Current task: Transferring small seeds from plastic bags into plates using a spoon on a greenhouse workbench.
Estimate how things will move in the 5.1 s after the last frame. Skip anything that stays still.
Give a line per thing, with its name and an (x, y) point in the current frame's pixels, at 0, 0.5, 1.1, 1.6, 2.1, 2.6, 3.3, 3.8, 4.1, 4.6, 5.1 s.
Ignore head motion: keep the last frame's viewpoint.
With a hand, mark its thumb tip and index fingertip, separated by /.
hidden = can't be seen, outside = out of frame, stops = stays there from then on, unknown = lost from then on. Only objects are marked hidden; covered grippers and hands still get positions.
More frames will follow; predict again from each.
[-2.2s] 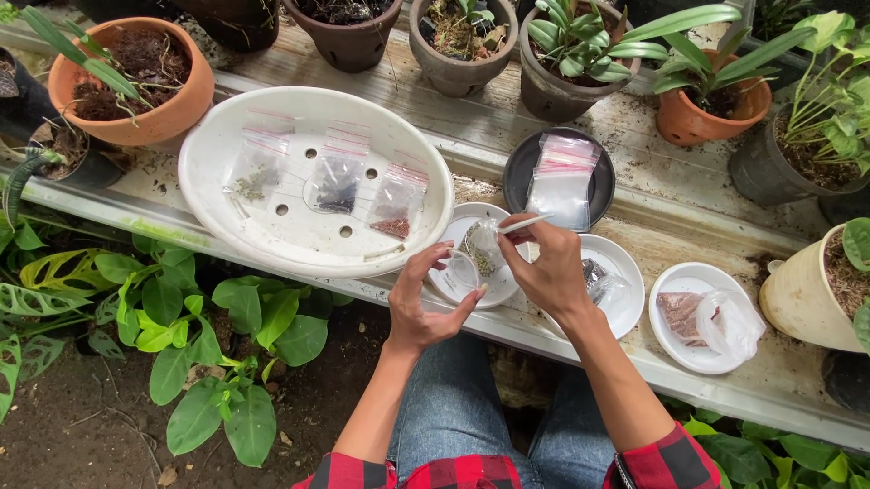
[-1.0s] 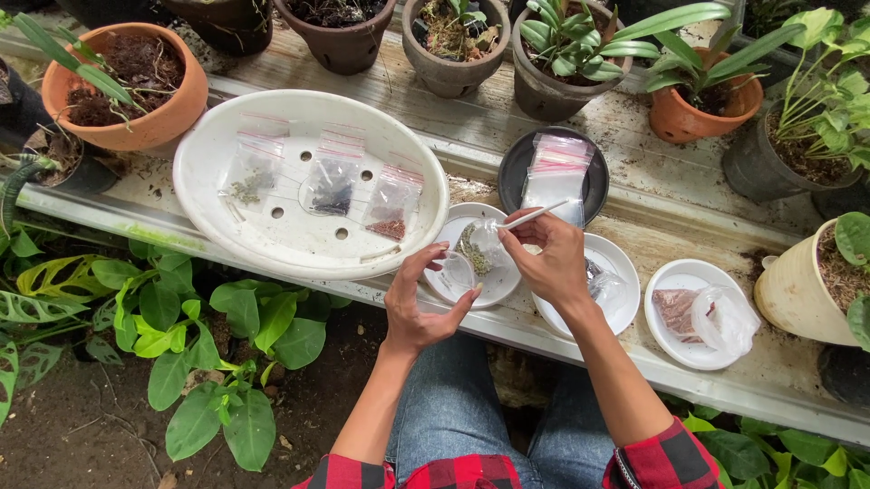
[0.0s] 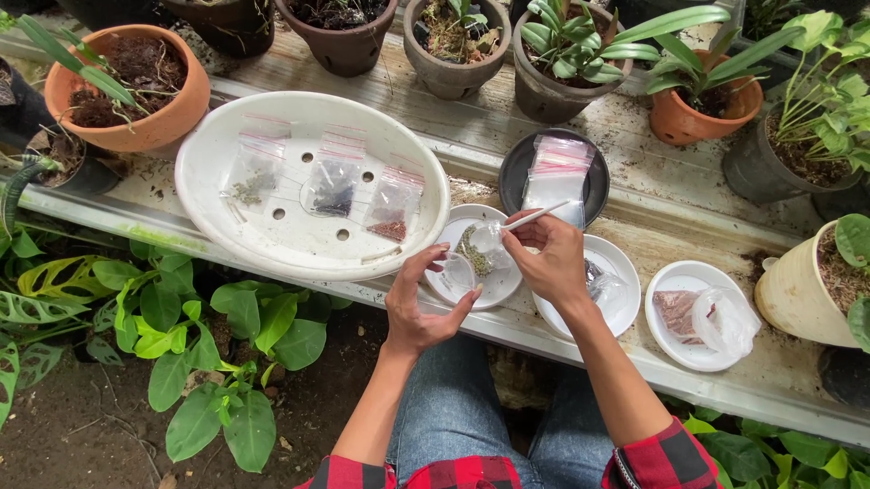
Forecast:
white plastic spoon: (522, 221) (525, 221) (526, 219) (526, 219) (531, 220) (520, 221) (527, 219) (557, 219) (561, 226) (555, 232) (510, 229)
right hand: (500, 235)/(504, 224) (502, 233)/(509, 221) (504, 231)/(509, 219) (503, 231)/(510, 220) (507, 231)/(515, 219) (499, 232)/(505, 224) (506, 231)/(513, 221) (533, 229)/(544, 217) (531, 236)/(543, 222) (530, 237)/(535, 227) (499, 238)/(497, 227)

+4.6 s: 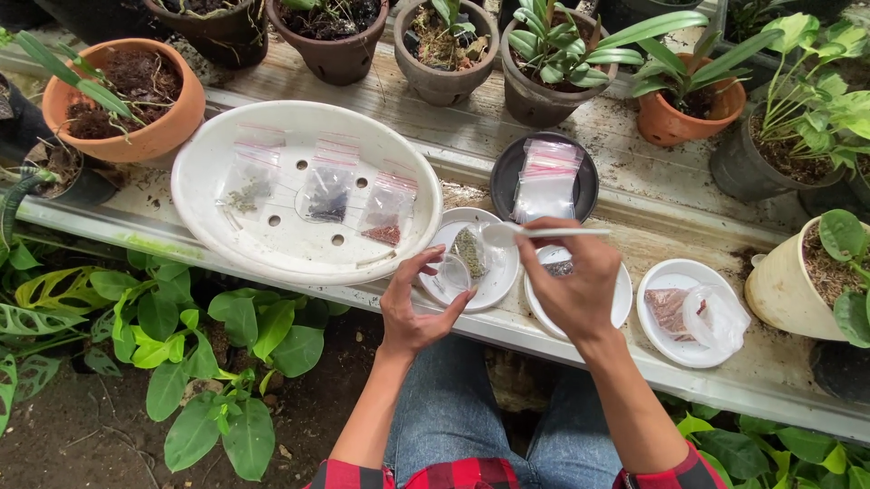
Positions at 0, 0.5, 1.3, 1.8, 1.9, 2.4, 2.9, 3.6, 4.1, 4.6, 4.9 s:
white plastic spoon: (544, 232) (501, 231) (511, 226) (508, 227) (507, 227) (520, 224) (548, 225) (516, 231) (497, 235) stops
left hand: (474, 286)/(433, 249) (471, 286)/(432, 249) (469, 288)/(431, 251) (469, 288)/(431, 251) (470, 288)/(430, 251) (471, 287)/(430, 250) (473, 286)/(434, 248) (475, 288)/(435, 248) (479, 289)/(448, 254) (477, 289)/(454, 257) (477, 289)/(457, 259)
right hand: (520, 237)/(524, 227) (491, 240)/(489, 229) (494, 239)/(496, 228) (490, 238)/(491, 227) (492, 239)/(492, 228) (497, 235)/(504, 223) (519, 237)/(529, 223) (503, 240)/(505, 230) (492, 247)/(485, 233) (493, 243)/(491, 232) (494, 243)/(493, 232)

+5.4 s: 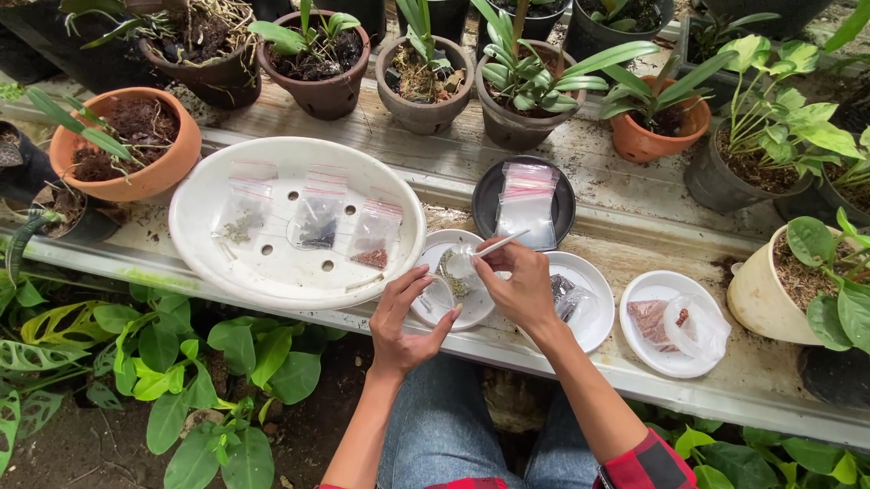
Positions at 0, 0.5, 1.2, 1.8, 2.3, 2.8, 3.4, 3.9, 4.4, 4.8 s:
white plastic spoon: (489, 249) (490, 248) (495, 246) (523, 243) (481, 266) (493, 254) (473, 254) (485, 249) stops
left hand: (459, 309)/(432, 278) (459, 310)/(430, 278) (460, 308)/(423, 275) (457, 309)/(420, 273) (456, 308)/(418, 273) (452, 306)/(417, 273) (453, 305)/(413, 270) (453, 307)/(407, 268) stops
right hand: (474, 261)/(475, 252) (474, 259)/(476, 249) (478, 260)/(480, 249) (502, 253)/(509, 241) (468, 276)/(468, 263) (482, 263)/(481, 254) (469, 264)/(466, 253) (473, 262)/(473, 251) stops

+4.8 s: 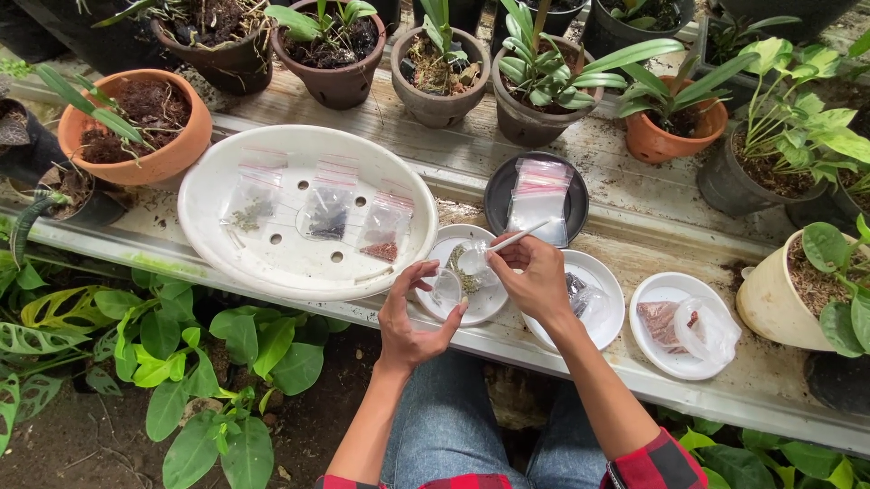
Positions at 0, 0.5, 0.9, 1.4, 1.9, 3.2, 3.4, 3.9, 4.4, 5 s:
white plastic spoon: (503, 244) (506, 244) (509, 243) (550, 240) (495, 263) (497, 249) (500, 249) stops
right hand: (487, 256)/(490, 245) (487, 257)/(492, 245) (490, 254)/(494, 243) (527, 250)/(536, 238) (483, 269)/(481, 259) (487, 261)/(486, 250) stops

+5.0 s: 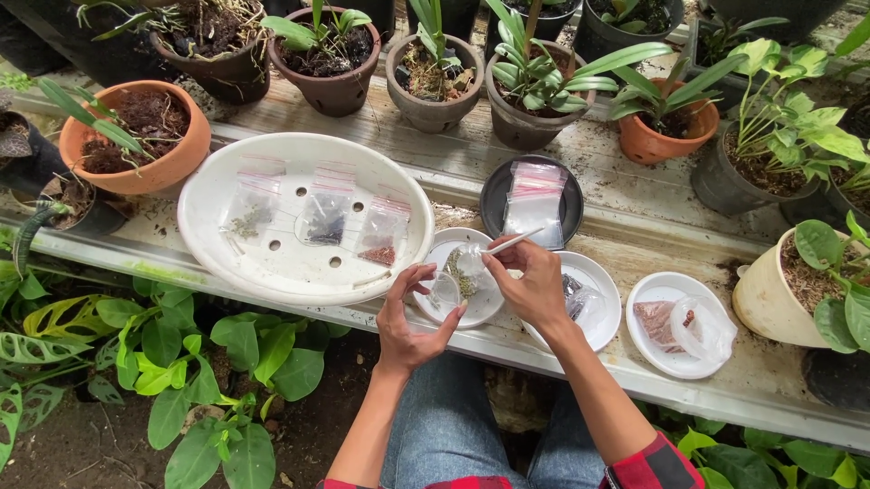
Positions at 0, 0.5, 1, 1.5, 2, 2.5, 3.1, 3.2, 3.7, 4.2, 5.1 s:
white plastic spoon: (499, 247) (531, 242) (511, 254) (520, 244) (486, 254) (495, 250) (505, 248) (509, 246) (547, 241) (518, 256) (487, 257)
right hand: (483, 258)/(486, 247) (510, 252)/(518, 241) (487, 265)/(494, 250) (507, 252)/(509, 244) (480, 265)/(475, 254) (483, 260)/(485, 250) (487, 258)/(491, 247) (491, 256)/(496, 245) (523, 251)/(533, 239) (497, 260)/(500, 252) (480, 266)/(476, 258)

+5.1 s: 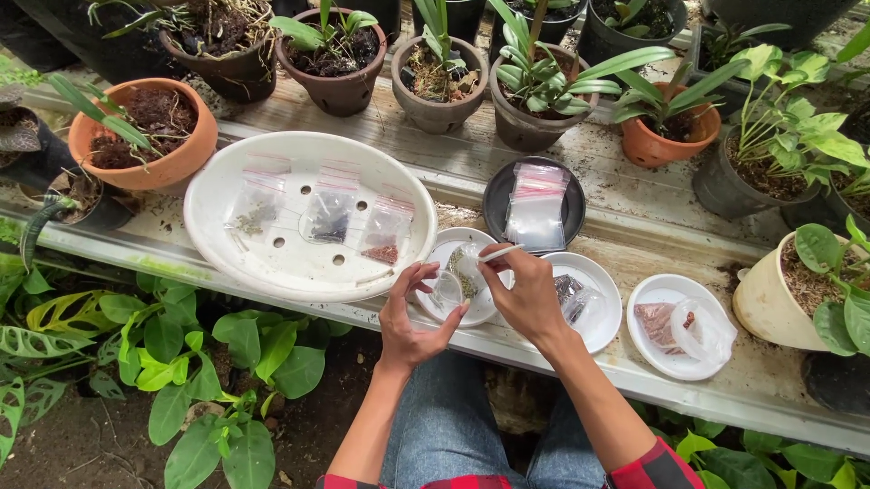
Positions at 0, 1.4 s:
white plastic spoon: (489, 257) (538, 242)
right hand: (483, 266)/(479, 257) (517, 251)/(524, 240)

